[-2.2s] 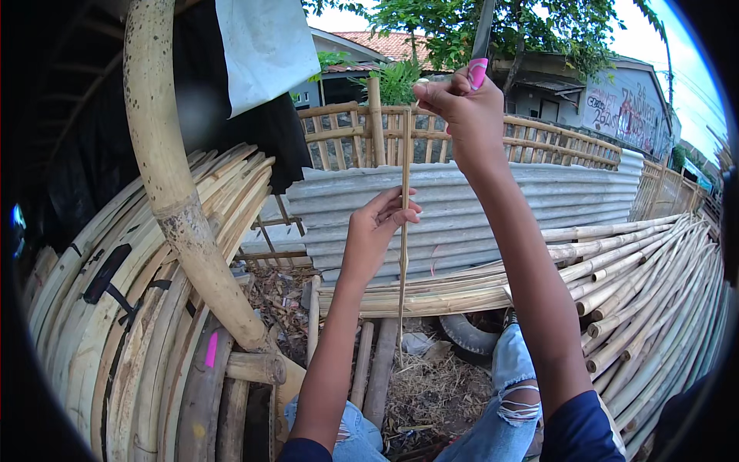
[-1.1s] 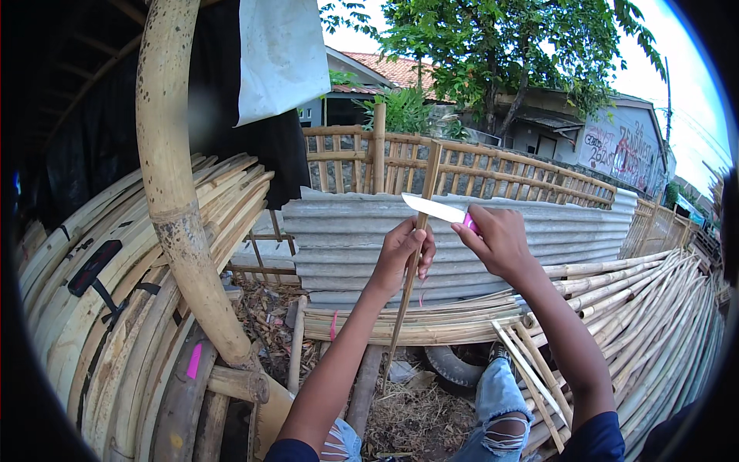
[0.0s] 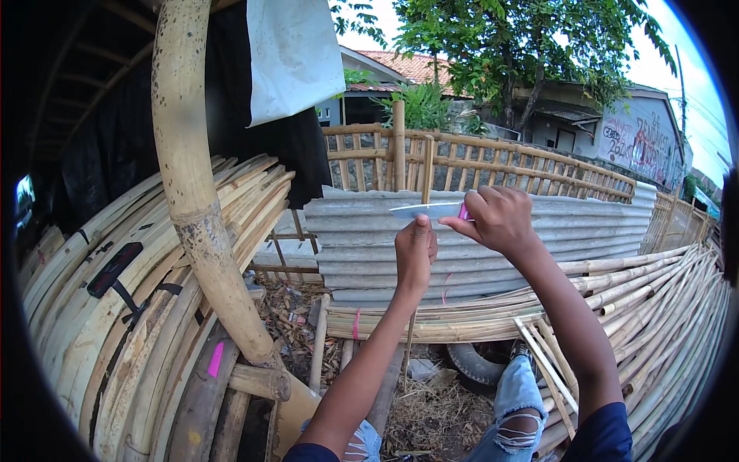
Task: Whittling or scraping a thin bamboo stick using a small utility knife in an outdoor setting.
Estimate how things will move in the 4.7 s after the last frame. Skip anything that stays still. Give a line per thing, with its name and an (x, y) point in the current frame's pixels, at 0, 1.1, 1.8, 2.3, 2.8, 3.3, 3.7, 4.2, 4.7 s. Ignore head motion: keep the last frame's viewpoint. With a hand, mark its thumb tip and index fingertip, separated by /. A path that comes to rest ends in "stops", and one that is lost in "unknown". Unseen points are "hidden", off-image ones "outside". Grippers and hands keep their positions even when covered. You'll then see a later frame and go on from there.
thin bamboo stick: (419, 261) (435, 268) (430, 260) (426, 261) (418, 262) (418, 261) (411, 257) (418, 264) (423, 265)
small knife with pink handle: (453, 210) (463, 219) (460, 220) (453, 219) (450, 212) (446, 210) (436, 197) (476, 100) (457, 205)
left hand: (418, 212)/(425, 243) (434, 222)/(452, 239) (429, 220)/(437, 244) (418, 215)/(436, 239) (418, 214)/(426, 239) (413, 215)/(425, 239) (402, 208)/(416, 233) (423, 211)/(428, 239) (416, 213)/(430, 239)
right hand: (443, 217)/(483, 214) (456, 230)/(488, 228) (450, 227)/(485, 225) (442, 229)/(472, 230) (441, 223)/(474, 214) (439, 219)/(474, 210) (429, 213)/(462, 200) (476, 105)/(504, 133) (448, 216)/(481, 213)

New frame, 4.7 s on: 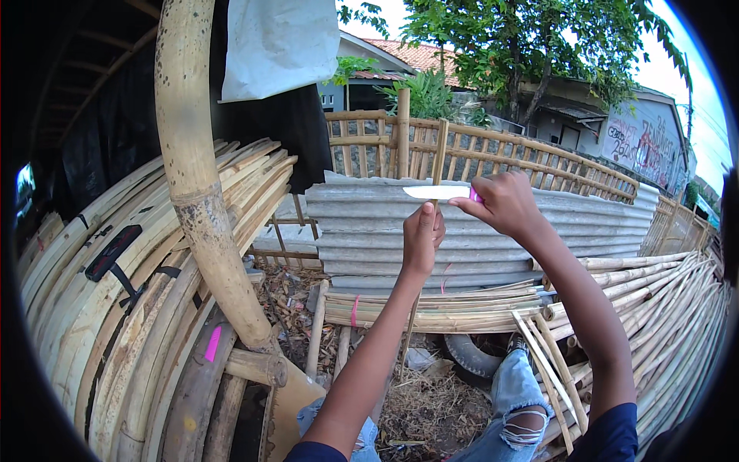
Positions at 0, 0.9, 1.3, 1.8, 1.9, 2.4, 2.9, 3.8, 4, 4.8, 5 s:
thin bamboo stick: (426, 252) (431, 249) (433, 249) (398, 241) (389, 243) (386, 248) (387, 251) (410, 249) (427, 255) (397, 254) (396, 256)
small knife with pink handle: (463, 193) (471, 188) (470, 186) (415, 150) (400, 142) (396, 164) (392, 189) (444, 162) (512, 51) (467, 230) (463, 227)
left hand: (422, 199)/(435, 226) (439, 196)/(444, 222) (440, 196)/(444, 222) (386, 182)/(396, 208) (370, 181)/(382, 207) (366, 191)/(379, 217) (370, 201)/(388, 224) (412, 202)/(420, 229) (436, 208)/(439, 237) (395, 190)/(398, 199) (388, 192)/(393, 209)
right hand: (454, 203)/(487, 202) (463, 198)/(495, 201) (462, 198)/(493, 188) (410, 163)/(443, 151) (392, 153)/(425, 145) (443, 8)/(446, 36) (381, 204)/(418, 194) (433, 174)/(467, 168) (514, 56)/(533, 95) (469, 237)/(466, 260) (468, 235)/(464, 260)

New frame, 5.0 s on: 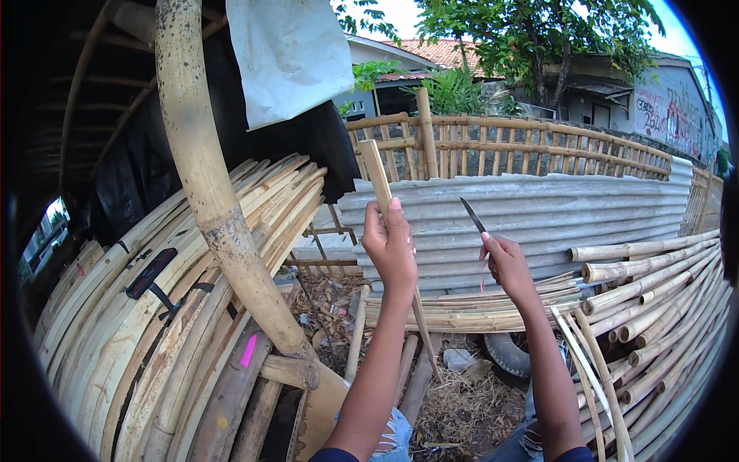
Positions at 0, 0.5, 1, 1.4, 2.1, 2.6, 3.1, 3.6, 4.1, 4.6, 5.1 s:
thin bamboo stick: (405, 263) (444, 259) (490, 266) (500, 268) (509, 255) (489, 261) (472, 272) (431, 284) (448, 266) (418, 264) (420, 284)
small knife with pink handle: (482, 228) (506, 217) (529, 231) (536, 235) (536, 232) (517, 233) (514, 222) (492, 215) (467, 208) (453, 297) (427, 448)
left hand: (392, 202)/(399, 217) (433, 208)/(452, 226) (473, 234)/(500, 244) (483, 235)/(511, 248) (508, 227)/(521, 235) (483, 229)/(500, 227) (459, 209)/(472, 237) (414, 174)/(426, 201) (447, 207)/(460, 235) (392, 174)/(407, 201) (393, 192)/(409, 220)
right hand: (486, 235)/(485, 261) (506, 220)/(520, 243) (513, 242)/(549, 243) (517, 249)/(560, 248) (517, 243)/(560, 243) (498, 243)/(541, 245) (504, 235)/(534, 241) (522, 219)/(533, 248) (496, 235)/(483, 207) (428, 333)/(458, 327) (430, 443)/(425, 437)

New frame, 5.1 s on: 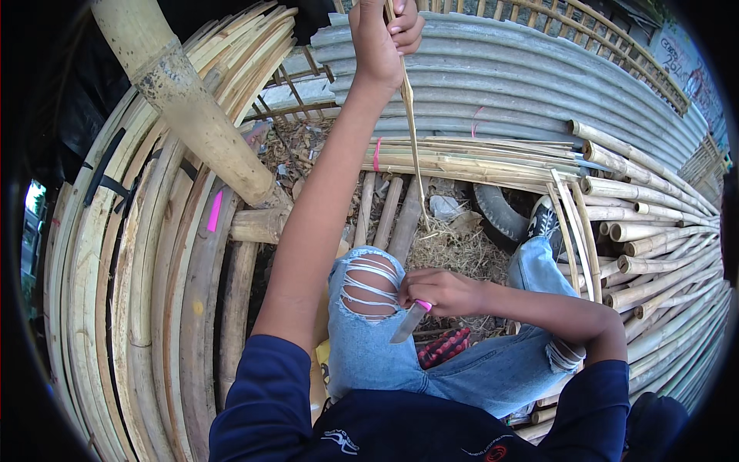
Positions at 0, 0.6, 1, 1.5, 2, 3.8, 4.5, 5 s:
thin bamboo stick: (408, 90) (421, 78) (446, 61) (473, 66) (475, 62) (477, 66) (464, 57) (483, 67)
small knife with pink handle: (416, 313) (419, 279) (497, 166) (580, 39) (523, 13) hidden outside hidden
left hand: outside/(393, 10) outside/(412, 14) outside/(447, 7) outside/(495, 24) outside/(504, 32) outside/(507, 30) outside/(494, 23) outside/(507, 33)
right hand: (419, 306)/(413, 298) (409, 285)/(411, 276) (483, 162)/(491, 177) (589, 43)/(579, 76) (511, 19)/(550, 32) unknown

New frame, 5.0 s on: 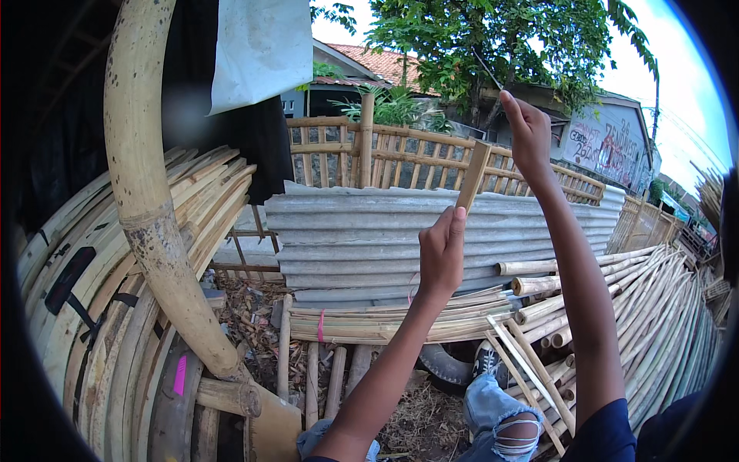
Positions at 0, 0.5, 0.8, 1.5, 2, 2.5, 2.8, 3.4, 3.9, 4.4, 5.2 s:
thin bamboo stick: (442, 273) (420, 265) (415, 262) (401, 257) (360, 249) (365, 258) (363, 261) (365, 259) (371, 261) (390, 265) (379, 262)
small knife with pink handle: (500, 87) (458, 203) (468, 143) (444, 179) (401, 91) (432, 125) (405, 180) (395, 159) (403, 149) (466, 46) (435, 104)
left hand: (457, 207)/(460, 237) (407, 198)/(434, 227) (414, 191)/(426, 227) (395, 187)/(409, 220) (349, 182)/(365, 211) (371, 186)/(378, 214) (368, 192)/(377, 216) (360, 189)/(370, 218) (371, 192)/(380, 222) (391, 196)/(400, 227) (385, 201)/(391, 221)
right hand: (510, 93)/(519, 123) (446, 213)/(476, 209) (450, 158)/(481, 163) (429, 192)/(464, 184) (400, 94)/(436, 99) (419, 138)/(448, 147) (398, 196)/(431, 182) (390, 166)/(424, 152) (396, 159)/(429, 158) (456, 58)/(477, 91) (450, 115)/(464, 126)

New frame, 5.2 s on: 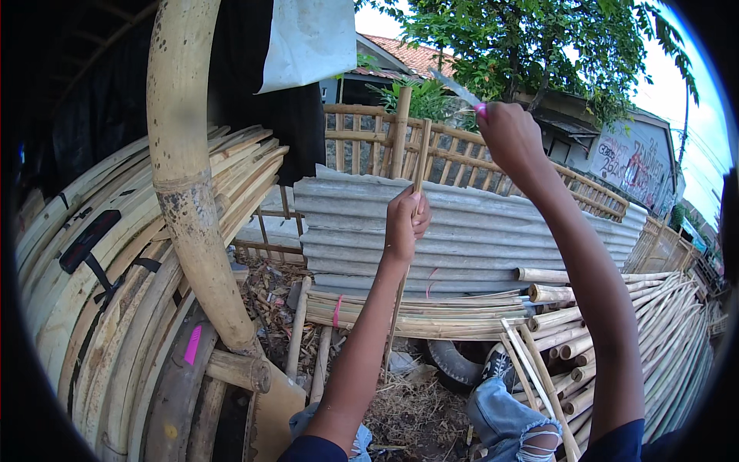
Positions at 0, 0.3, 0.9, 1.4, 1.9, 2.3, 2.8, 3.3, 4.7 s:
thin bamboo stick: (408, 248) (382, 249) (372, 250) (399, 249) (402, 254) (402, 257) (414, 260) (378, 251) (479, 259)
small knife with pink handle: (472, 102) (443, 183) (289, 335) (446, 221) (342, 204) (437, 188) (485, 110) (439, 149) (505, 202)
left hand: (419, 190)/(423, 210) (389, 184)/(393, 203) (364, 179)/(371, 197) (404, 188)/(409, 207) (402, 188)/(407, 202) (405, 189)/(418, 212) (426, 187)/(432, 216) (370, 177)/(385, 205) (483, 239)/(485, 257)
right hand: (486, 114)/(499, 126) (429, 208)/(450, 227) (278, 351)/(288, 371) (437, 238)/(451, 258) (343, 222)/(368, 225) (431, 202)/(454, 205) (477, 121)/(500, 138) (436, 152)/(461, 174) (509, 211)/(505, 241)

